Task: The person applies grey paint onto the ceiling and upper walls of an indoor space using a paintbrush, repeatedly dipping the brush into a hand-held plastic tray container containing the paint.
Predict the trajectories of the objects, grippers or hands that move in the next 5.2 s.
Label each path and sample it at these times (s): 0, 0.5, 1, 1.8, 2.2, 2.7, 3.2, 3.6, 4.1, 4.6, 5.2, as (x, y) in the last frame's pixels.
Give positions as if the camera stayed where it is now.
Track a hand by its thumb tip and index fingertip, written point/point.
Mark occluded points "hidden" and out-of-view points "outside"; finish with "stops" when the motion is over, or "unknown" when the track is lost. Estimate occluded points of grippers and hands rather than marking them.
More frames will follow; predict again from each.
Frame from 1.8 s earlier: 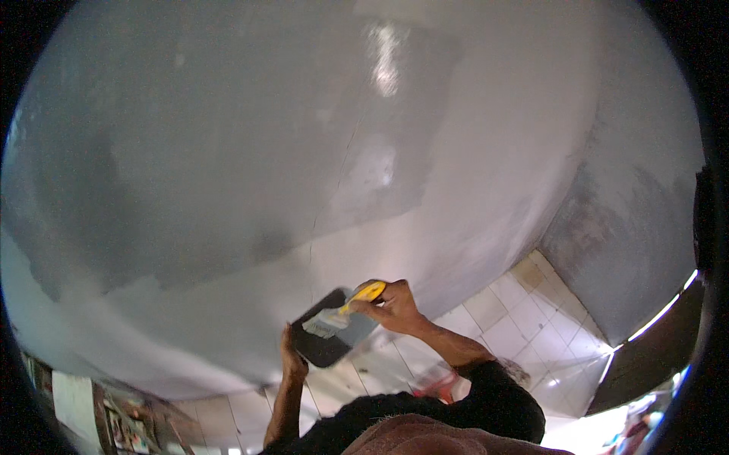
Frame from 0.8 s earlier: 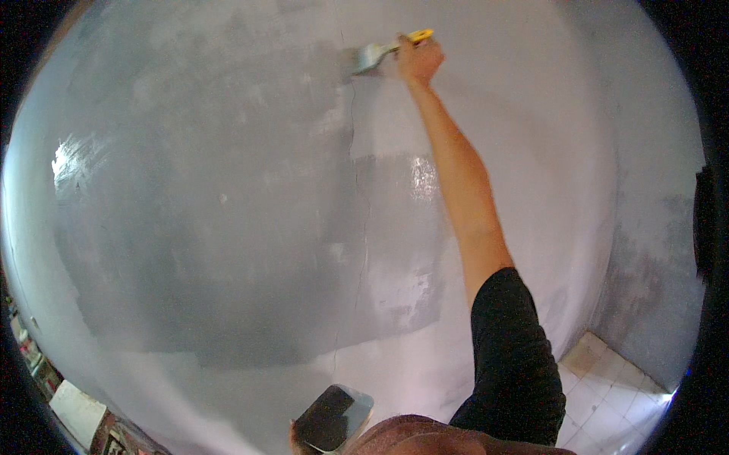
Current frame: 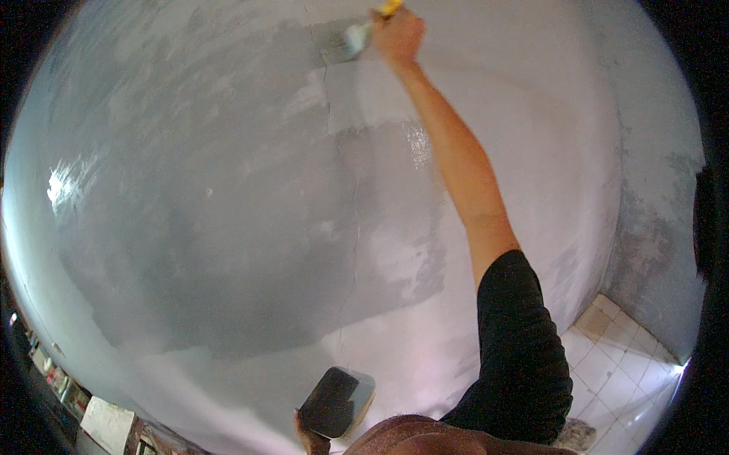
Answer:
yellow-handled paintbrush: (364, 30) (277, 42) (388, 44) (379, 51) (350, 82) (313, 97) (343, 338) (361, 389) (359, 398) (346, 395) (347, 390)
plastic paint tray: (337, 403) (333, 411) (342, 412) (350, 407) (342, 410) (343, 413) (352, 414) (359, 412) (360, 421) (357, 414) (359, 414)
left hand: (293, 414)/(313, 403) (291, 420)/(310, 407) (295, 421)/(314, 410) (297, 419)/(316, 409) (296, 421)/(315, 411) (300, 418)/(319, 409) (304, 414)/(326, 406) (309, 409)/(330, 405) (313, 411)/(336, 409) (311, 405)/(334, 405) (312, 403)/(335, 402)
right hand: (365, 14)/(380, 15) (279, 54)/(288, 43) (374, 48)/(383, 43) (351, 69)/(362, 61) (343, 75)/(354, 75) (307, 99)/(316, 90) (341, 327)/(352, 321) (361, 385)/(367, 380) (360, 398)/(362, 389) (349, 400)/(351, 390) (350, 393)/(352, 383)

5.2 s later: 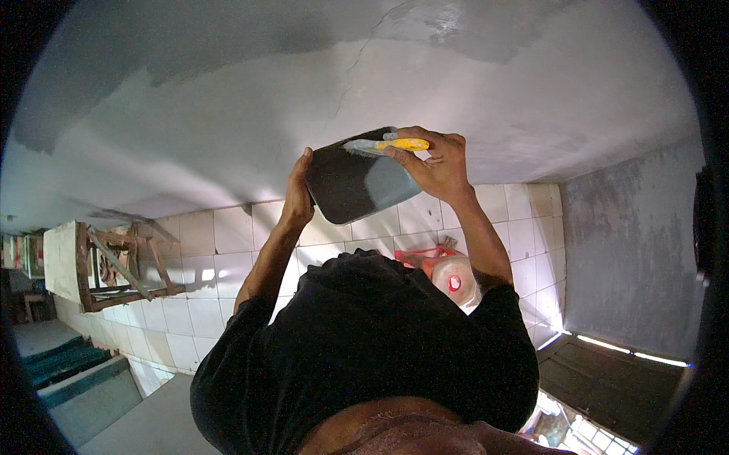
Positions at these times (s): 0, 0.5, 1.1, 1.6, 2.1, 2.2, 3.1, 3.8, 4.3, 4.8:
yellow-handled paintbrush: (384, 146) (398, 171) (392, 138) hidden hidden hidden hidden hidden (473, 145) (423, 188)
plastic paint tray: (362, 176) (360, 172) (364, 177) (347, 168) (338, 160) (333, 162) (320, 165) (322, 160) (332, 181) (350, 209)
left hand: (304, 149)/(331, 150) (305, 152)/(329, 152) (305, 149)/(333, 149) (289, 155)/(317, 150) (277, 158)/(308, 148) (274, 162)/(304, 152) (265, 163)/(295, 151) (272, 149)/(302, 143) (282, 160)/(313, 158) (302, 185)/(332, 184)
right hand: (389, 152)/(395, 136) (406, 175)/(413, 161) (398, 147)/(404, 130) unknown

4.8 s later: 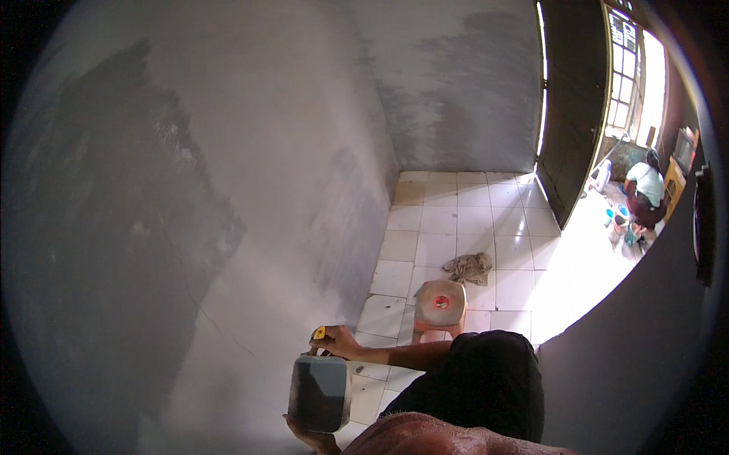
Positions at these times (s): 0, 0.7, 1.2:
yellow-handled paintbrush: (318, 340) (349, 354) (334, 368)
plastic paint tray: (319, 394) (355, 410) (343, 417)
left hand: (282, 416)/(296, 397) (327, 447)/(339, 426) (320, 449)/(326, 428)
right hand: (312, 342)/(315, 342) (345, 356)/(346, 356) (335, 362)/(337, 359)

